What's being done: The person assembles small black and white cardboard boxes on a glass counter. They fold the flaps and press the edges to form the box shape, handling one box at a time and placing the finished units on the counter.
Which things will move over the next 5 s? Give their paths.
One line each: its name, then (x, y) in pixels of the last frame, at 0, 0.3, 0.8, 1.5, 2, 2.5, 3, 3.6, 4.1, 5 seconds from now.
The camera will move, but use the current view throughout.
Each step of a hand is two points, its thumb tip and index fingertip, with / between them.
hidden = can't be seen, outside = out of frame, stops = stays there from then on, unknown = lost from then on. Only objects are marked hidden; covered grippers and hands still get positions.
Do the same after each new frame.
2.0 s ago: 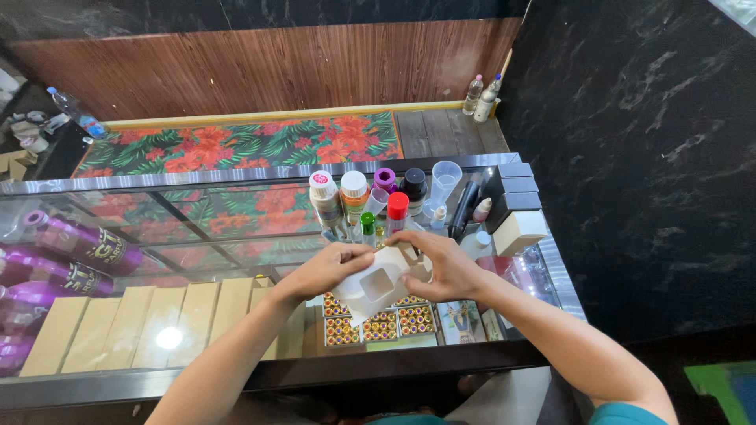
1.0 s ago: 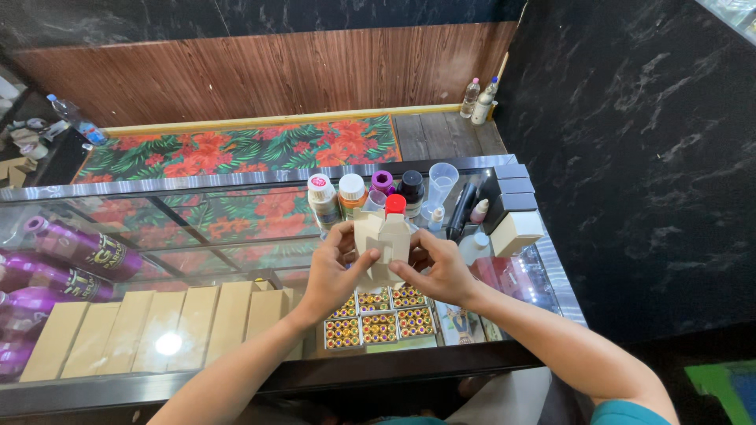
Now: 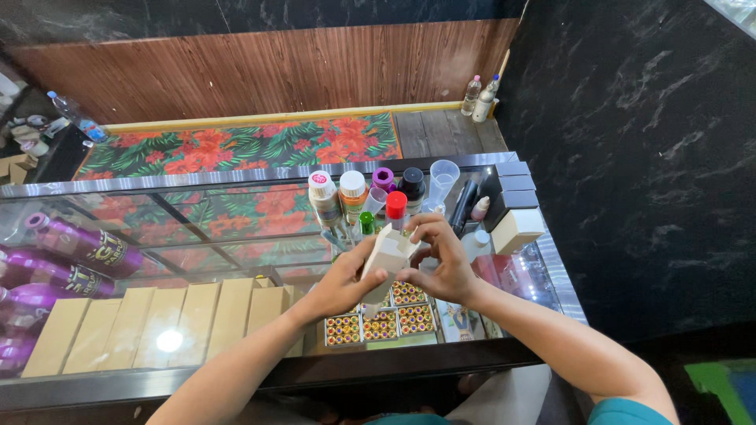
left hand: (388, 273)/(395, 237) (371, 251)/(391, 246) (375, 244)/(389, 219) (384, 276)/(381, 227) (378, 267)/(381, 218) (375, 269)/(383, 231) (373, 268)/(383, 231) (372, 269)/(383, 232) (373, 270)/(384, 233) (372, 269)/(378, 231)
right hand: (396, 275)/(414, 242) (415, 261)/(409, 227) (397, 281)/(402, 238) (405, 257)/(408, 249) (396, 273)/(409, 262) (396, 270)/(410, 258) (394, 265)/(405, 255) (404, 267)/(399, 263) (397, 269)/(397, 256) (402, 267)/(396, 255)

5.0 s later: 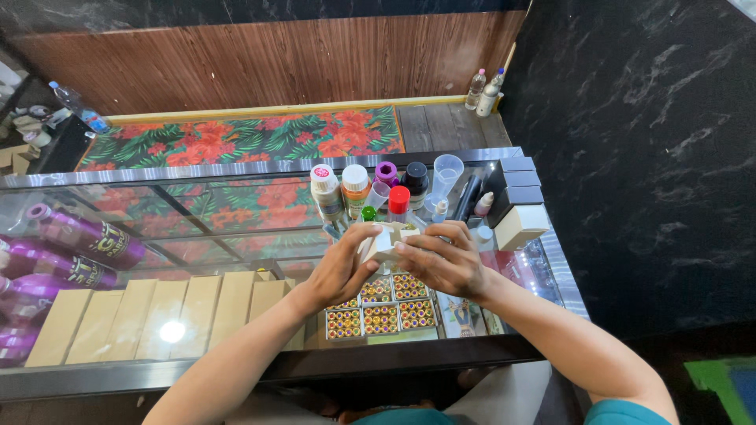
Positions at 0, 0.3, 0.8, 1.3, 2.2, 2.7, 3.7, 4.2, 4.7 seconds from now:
right hand: (405, 262)/(398, 250) (401, 265)/(397, 247) (398, 265)/(394, 251) (400, 266)/(400, 257) (412, 236)/(408, 227) (409, 246)/(405, 250) (404, 252)/(413, 244) (407, 254)/(403, 245) (406, 256)/(405, 253)

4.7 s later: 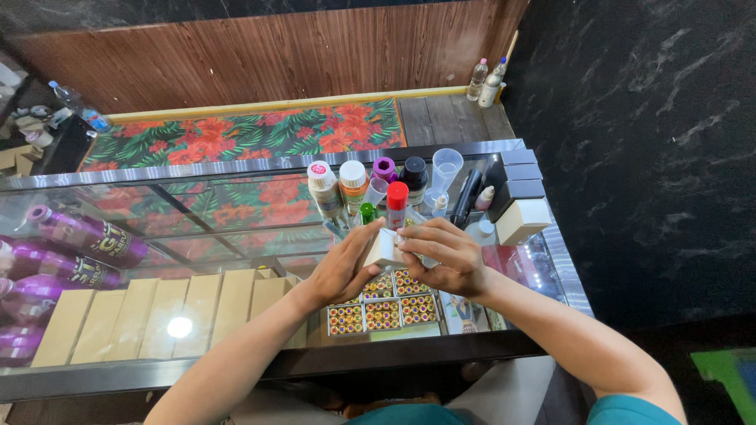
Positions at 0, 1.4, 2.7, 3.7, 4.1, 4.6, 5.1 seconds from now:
small white cardboard box: (383, 249) (390, 248) (377, 240) (380, 239) (375, 245) (378, 256) (364, 263)
left hand: (377, 268)/(383, 216) (385, 271)/(385, 224) (365, 258)/(365, 209) (383, 259)/(381, 228) (383, 264)/(382, 231) (378, 279)/(382, 225) (365, 281)/(370, 243)
right hand: (402, 253)/(401, 250) (404, 253)/(399, 251) (385, 274)/(395, 215) (400, 253)/(397, 241) (387, 260)/(394, 253) (387, 274)/(389, 235) (396, 240)/(387, 231)

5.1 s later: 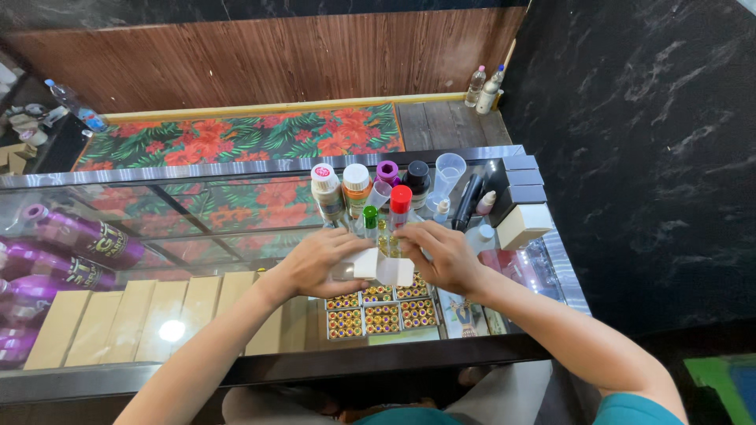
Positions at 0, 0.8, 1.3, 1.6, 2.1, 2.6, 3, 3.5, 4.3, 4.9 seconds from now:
small white cardboard box: (369, 267) (357, 260) (368, 257) (379, 255) (385, 249) (391, 249) stops
small glass bottle with green cap: (371, 224) (386, 233) (389, 248) (396, 242) (395, 247) (397, 248) (404, 250) (400, 251) (399, 252) hidden
left hand: (369, 285)/(374, 247) (356, 278)/(358, 241) (379, 278)/(377, 225) (385, 262)/(387, 229) (400, 277)/(398, 235) (400, 280)/(389, 230) (378, 257)/(368, 240) (375, 244)/(388, 233) (398, 257)/(383, 240) (392, 265)/(392, 257)
right hand: (402, 244)/(393, 234) (393, 241)/(391, 220) (398, 252)/(394, 236) (403, 245)/(396, 226) (398, 252)/(395, 239) (442, 232)/(408, 226) (426, 238)/(415, 233) (414, 243)/(401, 232) (403, 242)/(402, 222) (404, 257)/(401, 254)

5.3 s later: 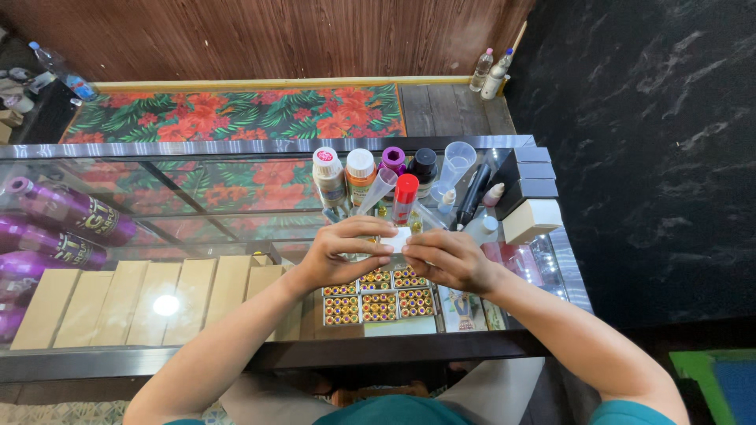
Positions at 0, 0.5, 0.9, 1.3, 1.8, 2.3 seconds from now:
small white cardboard box: (396, 243) (395, 245) (391, 246) (396, 250) (425, 254) (500, 216)
left hand: (391, 257)/(393, 253) (387, 259)/(393, 254) (386, 251)/(390, 247) (391, 286)/(395, 219) (414, 281)/(429, 237) (486, 231)/(504, 198)
right hand: (409, 258)/(407, 255) (405, 262)/(398, 253) (394, 283)/(393, 240) (396, 287)/(400, 218) (422, 265)/(428, 230) (495, 224)/(496, 187)

